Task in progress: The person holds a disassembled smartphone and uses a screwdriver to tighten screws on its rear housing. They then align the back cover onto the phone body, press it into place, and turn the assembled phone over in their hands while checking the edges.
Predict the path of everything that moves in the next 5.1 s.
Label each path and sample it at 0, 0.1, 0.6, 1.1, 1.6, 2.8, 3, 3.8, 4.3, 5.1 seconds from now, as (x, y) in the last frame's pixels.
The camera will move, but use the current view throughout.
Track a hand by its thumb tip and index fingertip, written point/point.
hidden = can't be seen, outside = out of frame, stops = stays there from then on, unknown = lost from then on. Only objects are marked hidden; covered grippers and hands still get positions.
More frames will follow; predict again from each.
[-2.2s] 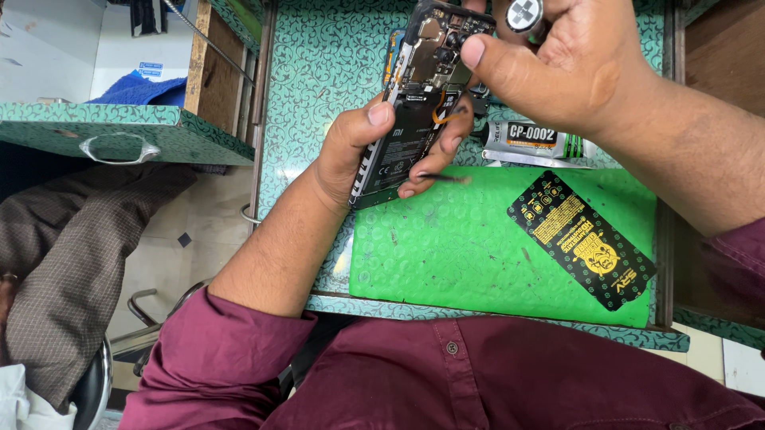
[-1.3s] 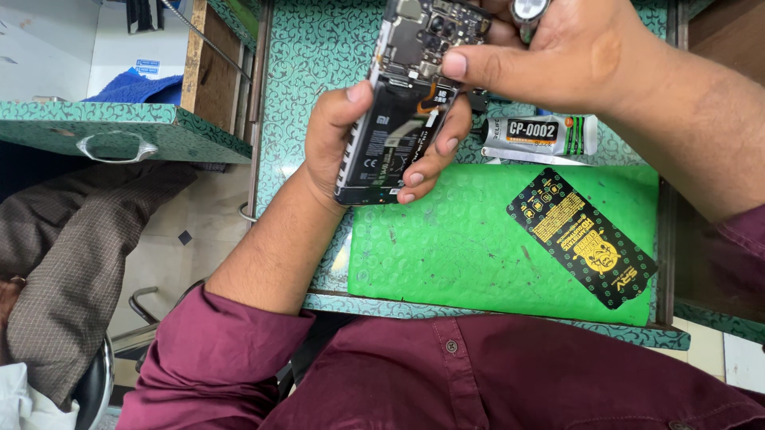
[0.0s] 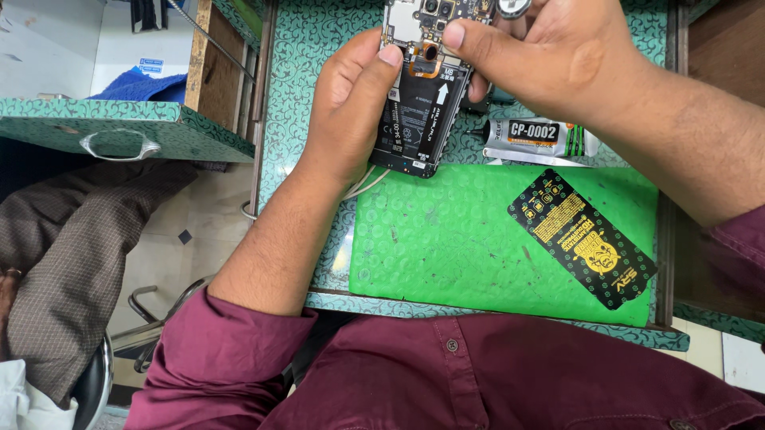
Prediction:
black smartphone with open back: (426, 74) (425, 76) (426, 79) (425, 80) (428, 81) (428, 84) (427, 85) (442, 86) (438, 87) (433, 90)
silver precision screwdriver: (512, 7) (509, 12) (506, 18) (503, 24) (502, 33) (508, 64) (509, 64) (516, 61) (518, 53) (503, 64)
left hand: (394, 54)/(424, 54) (392, 53)/(424, 51) (395, 50)/(427, 50) (397, 54)/(424, 52) (396, 56)/(418, 46) (395, 64)/(414, 49) (398, 64)/(415, 50) (417, 63)/(431, 52) (412, 59)/(437, 43) (416, 76)/(429, 52)
right hand: (452, 37)/(455, 36) (453, 42)/(453, 27) (452, 47)/(451, 28) (444, 46)/(441, 32) (451, 48)/(442, 22) (455, 59)/(439, 5) (455, 55)/outside (460, 60)/outside (458, 56)/outside (449, 65)/(426, 0)

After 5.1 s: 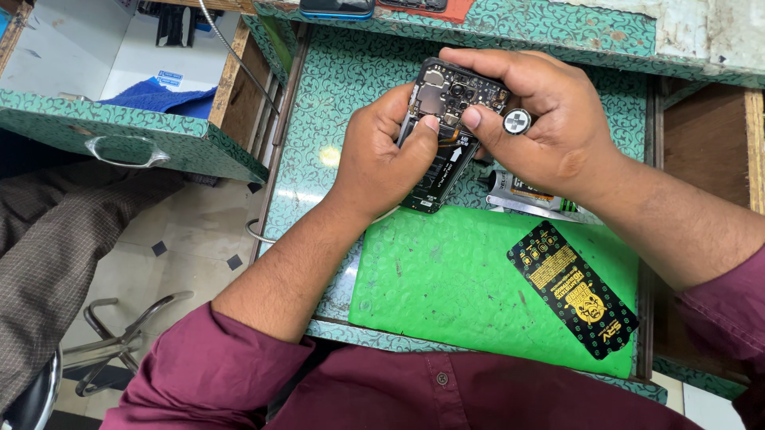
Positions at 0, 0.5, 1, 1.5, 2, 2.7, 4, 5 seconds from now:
black smartphone with open back: (448, 137) (445, 139) (443, 141) (442, 134) (448, 129) (429, 109) (440, 103) (440, 105)
silver precision screwdriver: (515, 123) (506, 122) (503, 127) (511, 111) (530, 79) (550, 63) (540, 78) (538, 80)
left hand: (433, 123)/(446, 103) (428, 122)/(442, 111) (427, 128)/(442, 107) (423, 110)/(442, 98) (398, 77)/(468, 92) (396, 75)/(455, 89) (454, 125)/(408, 44) (461, 120)/(411, 46)
right hand: (466, 118)/(452, 61) (461, 118)/(444, 60) (459, 121)/(442, 64) (466, 111)/(446, 58) (472, 84)/(456, 49) (490, 72)/(482, 50) (472, 101)/(481, 73) (473, 100)/(480, 74)

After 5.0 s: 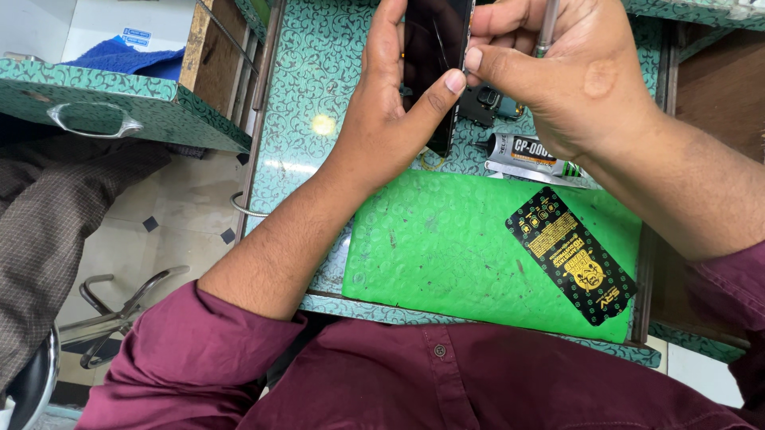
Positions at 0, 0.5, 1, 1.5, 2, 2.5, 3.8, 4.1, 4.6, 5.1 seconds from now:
left hand: (459, 79)/outside (458, 82)/outside (459, 84)/outside (459, 84)/outside (461, 84)/outside (460, 85)/outside (463, 85)/(410, 1) (463, 84)/(410, 3) (463, 84)/(416, 11) (461, 84)/(411, 3)
right hand: (473, 55)/(481, 23) (475, 62)/(486, 33) (477, 64)/(486, 39) (479, 65)/(488, 41) (478, 64)/(488, 47) (478, 64)/(485, 43) (476, 61)/(488, 36) stops

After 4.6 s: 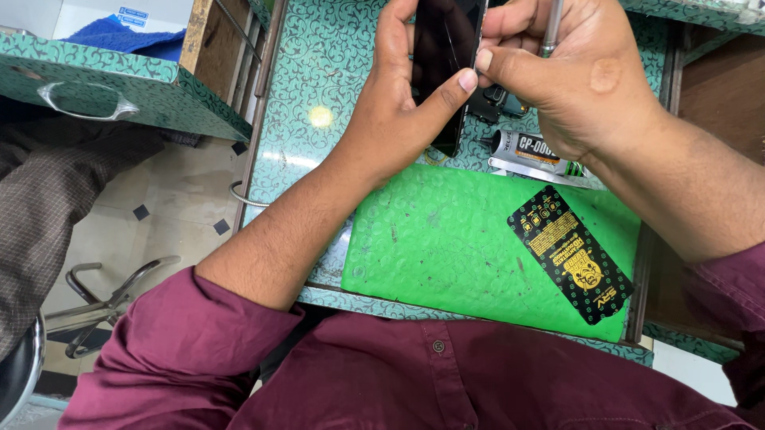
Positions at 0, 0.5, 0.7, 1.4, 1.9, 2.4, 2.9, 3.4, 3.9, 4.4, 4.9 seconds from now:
black smartphone with open back: (446, 60) (445, 56) (447, 52) (454, 53) (456, 49) stops
left hand: (470, 79)/(425, 2) (468, 79)/outside (470, 79)/outside (476, 80)/outside stops
right hand: (485, 58)/(493, 31) (483, 54)/(492, 28) (484, 55)/(495, 35) (493, 61)/(494, 38) (499, 61)/(503, 32) (502, 55)/(501, 30) (502, 53)/(502, 27) (501, 57)/(503, 31) stops

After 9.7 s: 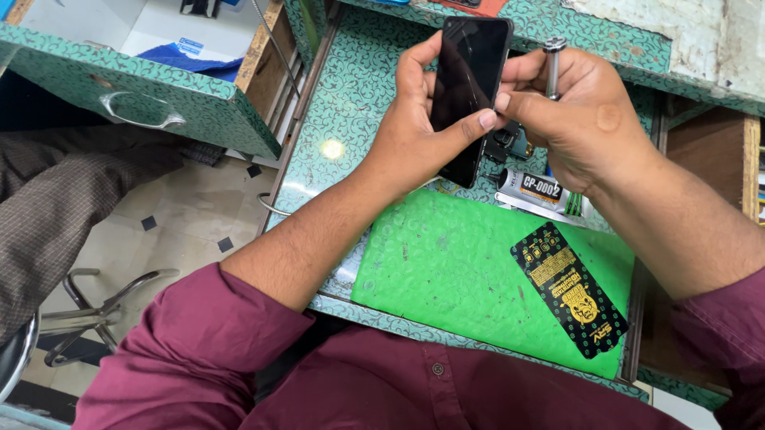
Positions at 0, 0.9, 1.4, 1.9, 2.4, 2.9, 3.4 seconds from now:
silver precision screwdriver: (553, 75) (555, 63) (545, 66) (540, 72) (538, 76) stops
left hand: (492, 118)/(442, 32) (453, 80)/(456, 53) stops
right hand: (506, 99)/(508, 79) (510, 80)/(517, 67) (502, 84)/(513, 74) (496, 90)/(509, 87) (489, 91)/(505, 87) (488, 93)/(498, 88) (489, 94)/(493, 87)

